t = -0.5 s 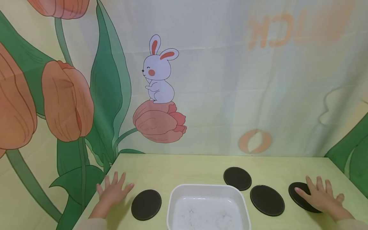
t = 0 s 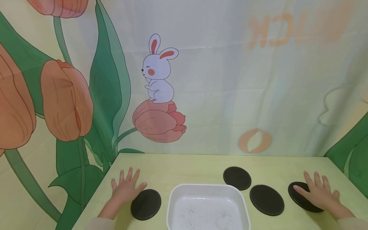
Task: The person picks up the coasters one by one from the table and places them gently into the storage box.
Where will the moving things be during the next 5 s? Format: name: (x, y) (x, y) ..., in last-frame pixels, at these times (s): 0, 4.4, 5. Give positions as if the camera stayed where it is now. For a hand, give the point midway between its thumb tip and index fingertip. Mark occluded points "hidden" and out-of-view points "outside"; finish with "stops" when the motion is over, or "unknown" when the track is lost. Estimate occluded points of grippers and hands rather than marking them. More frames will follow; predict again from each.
round black coaster: (305, 197) hidden (283, 177)
left hand: (147, 171) (173, 191) (173, 191)

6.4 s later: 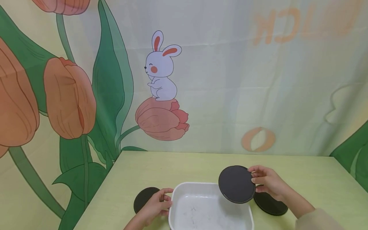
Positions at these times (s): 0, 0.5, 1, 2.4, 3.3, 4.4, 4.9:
round black coaster: (237, 184) (222, 195) (211, 205) (206, 214) stops
right hand: (243, 170) (229, 180) (219, 187) (217, 195) (244, 174) (265, 176) (268, 180)

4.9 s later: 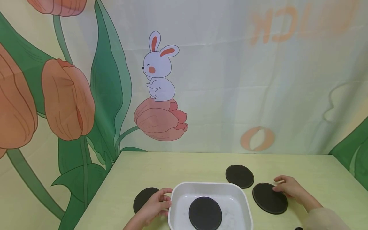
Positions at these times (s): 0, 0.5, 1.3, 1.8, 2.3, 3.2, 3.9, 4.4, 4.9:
round black coaster: (270, 198) (270, 199) (270, 200) (270, 200) (270, 200) (269, 202) (269, 203) (269, 201) (267, 191)
right hand: (267, 179) (265, 183) (267, 185) (266, 184) (267, 185) (268, 186) (268, 187) (270, 183) (268, 174)

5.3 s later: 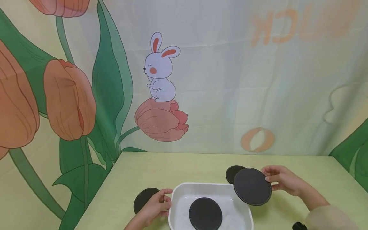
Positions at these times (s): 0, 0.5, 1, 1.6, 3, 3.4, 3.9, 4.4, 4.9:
round black coaster: (252, 187) (231, 192) (214, 199) (206, 208) (206, 213) stops
right hand: (256, 171) (237, 176) (222, 184) (215, 191) (216, 198) (216, 195) (218, 176) (229, 164) (238, 162)

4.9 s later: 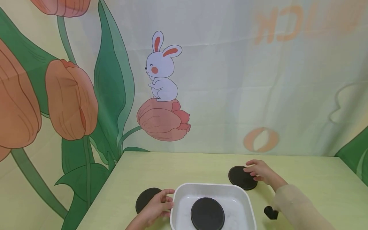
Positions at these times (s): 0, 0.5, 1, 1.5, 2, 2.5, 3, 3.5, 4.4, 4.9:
round black coaster: (243, 178) (243, 178) (243, 177) (243, 178) (244, 181) (244, 181) (246, 182) (252, 180) (242, 170) (227, 178)
right hand: (240, 163) (242, 165) (243, 168) (243, 170) (246, 174) (246, 174) (250, 172) (255, 169) (248, 159) (234, 166)

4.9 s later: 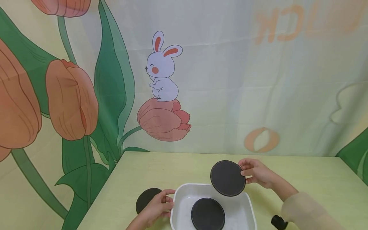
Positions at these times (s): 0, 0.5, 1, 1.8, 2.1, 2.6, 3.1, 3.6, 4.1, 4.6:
round black coaster: (228, 178) (215, 194) (209, 207) (208, 213) stops
left hand: (176, 191) (176, 190) (176, 191) (177, 191) (176, 191) (176, 191) (177, 191) (176, 191) (177, 191) (169, 183)
right hand: (234, 166) (222, 179) (216, 190) (215, 195) (216, 197) (217, 198) (223, 189) (235, 179) (238, 185) (238, 187)

